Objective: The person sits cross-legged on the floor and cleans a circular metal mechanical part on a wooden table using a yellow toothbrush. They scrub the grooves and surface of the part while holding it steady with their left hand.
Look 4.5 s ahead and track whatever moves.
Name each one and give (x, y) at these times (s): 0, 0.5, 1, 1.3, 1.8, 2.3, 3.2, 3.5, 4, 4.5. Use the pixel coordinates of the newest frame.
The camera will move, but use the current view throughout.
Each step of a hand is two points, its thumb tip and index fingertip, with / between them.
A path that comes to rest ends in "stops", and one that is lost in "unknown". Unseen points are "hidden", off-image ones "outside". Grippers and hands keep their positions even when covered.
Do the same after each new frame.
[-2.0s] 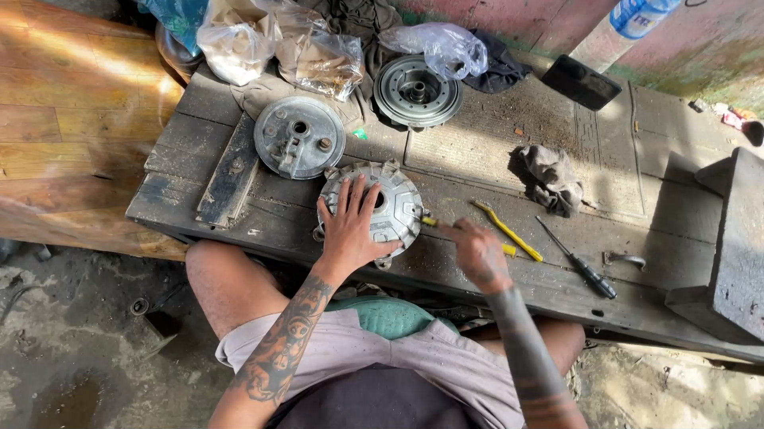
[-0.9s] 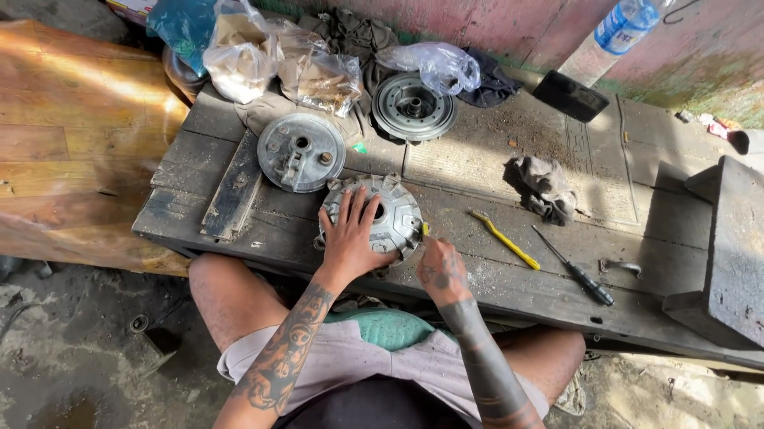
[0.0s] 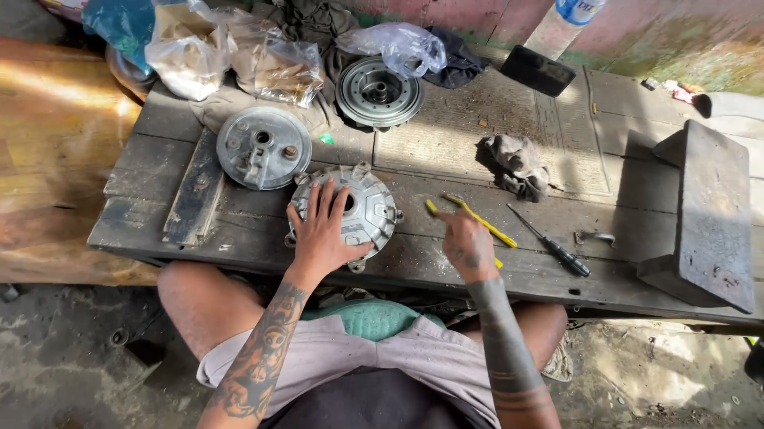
yellow toothbrush-style brush: (463, 235) (424, 263) (413, 247) (424, 247) (458, 219) (445, 244) (419, 165) (399, 167) (414, 207) (405, 202)
left hand: (369, 246)/(348, 188) (369, 247)/(346, 188) (373, 244)/(347, 189) (372, 246)/(346, 187) (370, 249)/(346, 187) (369, 248)/(346, 187) (370, 249)/(339, 186) (367, 251)/(341, 189) (356, 239)/(351, 191) (371, 219)/(353, 188)
right hand: (449, 234)/(435, 220) (409, 253)/(397, 242) (400, 241)/(397, 219) (414, 247)/(398, 233) (434, 217)/(428, 211) (423, 247)/(413, 241) (398, 180)/(393, 178) (381, 178)/(371, 176) (400, 200)/(392, 193) (392, 198)/(381, 190)

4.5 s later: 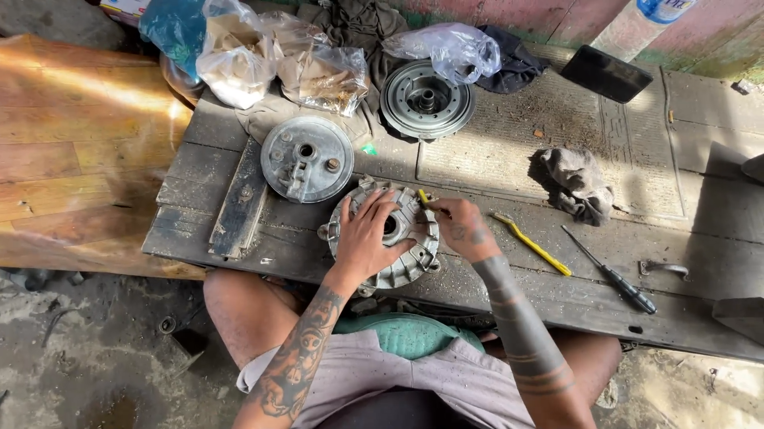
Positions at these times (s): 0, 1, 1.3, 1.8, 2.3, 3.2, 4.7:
yellow toothbrush-style brush: (451, 223) (451, 216) (447, 217) (463, 237) (488, 256) (483, 228) (506, 223)
left hand: (415, 243)/(398, 209) (416, 241)/(399, 209) (415, 242)/(399, 209) (416, 244)/(400, 211) (414, 246)/(401, 213) (406, 217)/(413, 197) (410, 233)/(401, 210)
right hand: (437, 219)/(425, 208) (441, 221)/(433, 201) (446, 218)/(430, 196) (460, 240)/(447, 220) (477, 256)/(463, 242) (467, 233)/(455, 225) (486, 222)/(475, 213)

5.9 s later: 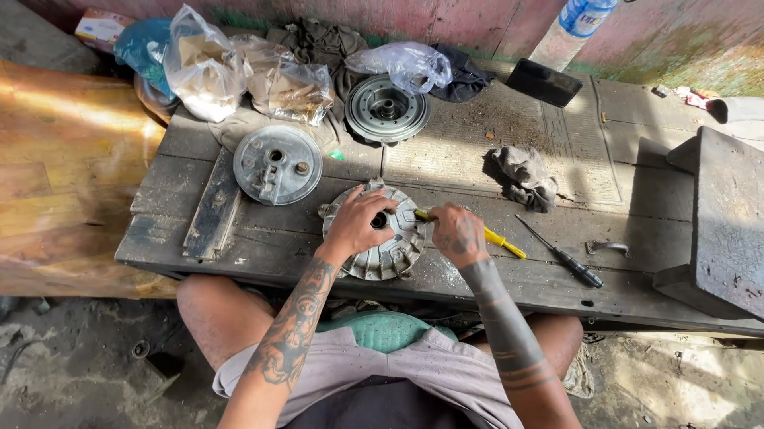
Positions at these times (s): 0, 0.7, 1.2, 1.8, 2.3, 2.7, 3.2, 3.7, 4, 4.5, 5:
yellow toothbrush-style brush: (460, 228) (436, 236) (456, 238) (470, 274) (436, 240) (429, 228) (425, 222) (426, 217) (426, 227) (428, 230) (433, 232)
left hand: (389, 230)/(396, 214) (390, 230)/(396, 214) (394, 229)/(397, 210) (391, 227)/(396, 210) (424, 254)/(395, 204) (419, 255)/(395, 205) (418, 253)/(395, 208) (409, 253)/(395, 212) (412, 255)/(396, 214) (411, 256)/(396, 213) (419, 254)/(395, 207)
right hand: (438, 225)/(430, 225) (429, 244)/(425, 226) (450, 227)/(441, 219) (463, 257)/(452, 247) (432, 235)/(429, 214) (423, 226)/(419, 213) (421, 215)/(422, 220) (412, 213)/(416, 212) (412, 218)/(417, 216) (415, 222)/(420, 218) (426, 231)/(422, 218)

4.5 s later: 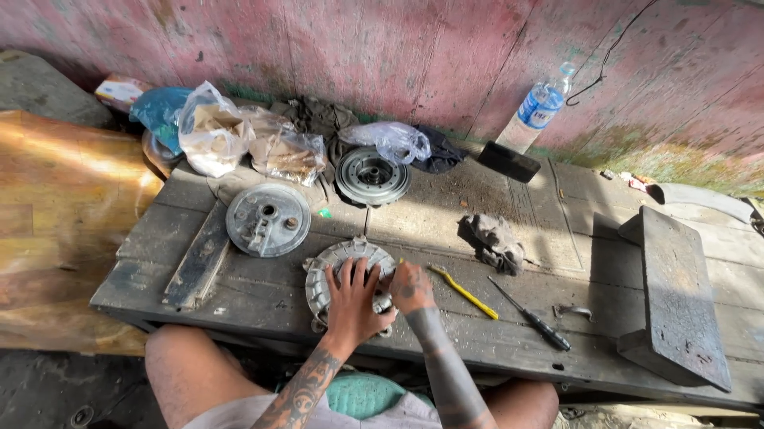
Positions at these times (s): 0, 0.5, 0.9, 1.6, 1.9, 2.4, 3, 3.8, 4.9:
yellow toothbrush-style brush: (407, 288) (411, 290) (419, 303) (414, 295) (413, 294) (419, 300) (424, 299) (430, 302) (438, 254)
right hand: (394, 280)/(400, 276) (405, 289)/(401, 276) (412, 298)/(406, 291) (407, 295)/(401, 276) (409, 292)/(400, 281) (415, 298)/(402, 283) (424, 303)/(405, 280) (413, 308)/(405, 290) (423, 267)/(414, 261)

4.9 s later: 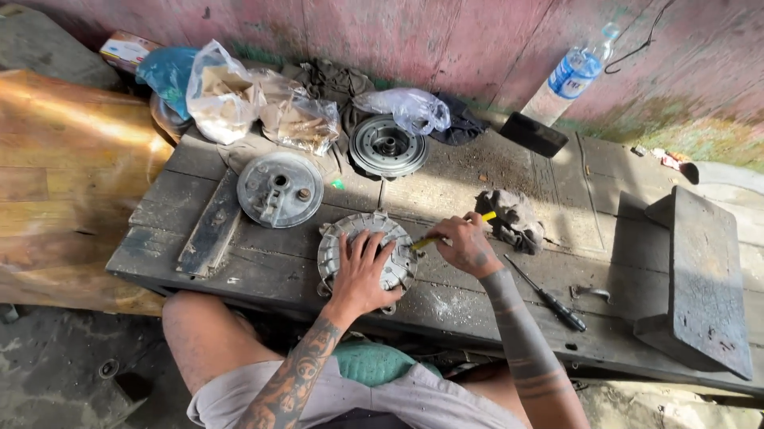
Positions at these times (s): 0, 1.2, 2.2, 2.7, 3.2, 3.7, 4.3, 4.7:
yellow toothbrush-style brush: (454, 230) (446, 225) (454, 227) (453, 234) (471, 248) (428, 275) (446, 277) (466, 259)
right hand: (437, 243)/(429, 237) (434, 238)/(428, 241) (440, 239)/(434, 243) (437, 247)/(431, 251) (453, 246)/(444, 241) (422, 278)/(419, 273) (433, 270)/(422, 266) (446, 260)/(438, 251)

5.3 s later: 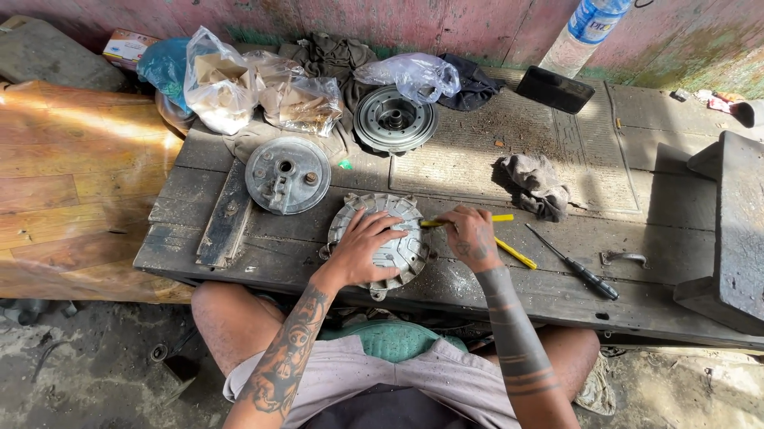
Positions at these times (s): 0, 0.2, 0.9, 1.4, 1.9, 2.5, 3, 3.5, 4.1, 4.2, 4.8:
yellow toothbrush-style brush: (467, 220) (459, 210) (441, 215) (448, 216) (444, 225) (429, 213) (468, 242) (448, 239) (470, 251) (474, 253) (478, 256)
left hand: (400, 273)/(406, 238) (403, 250)/(403, 238) (399, 242)/(401, 236) (396, 240)/(401, 236) (397, 239)/(402, 235) (396, 243)/(399, 237) (394, 241)/(398, 238) (387, 239)/(387, 212) (380, 229)/(382, 223) (384, 222)/(387, 220) (409, 226)/(407, 226)
right hand: (450, 226)/(441, 221) (444, 215)/(436, 210) (427, 213)/(421, 204) (431, 215)/(425, 210) (427, 222)/(420, 217) (418, 215)/(417, 194) (451, 237)/(438, 229) (432, 235)/(422, 227) (451, 238)/(452, 235) (454, 234)/(455, 235) (458, 235)/(458, 235)

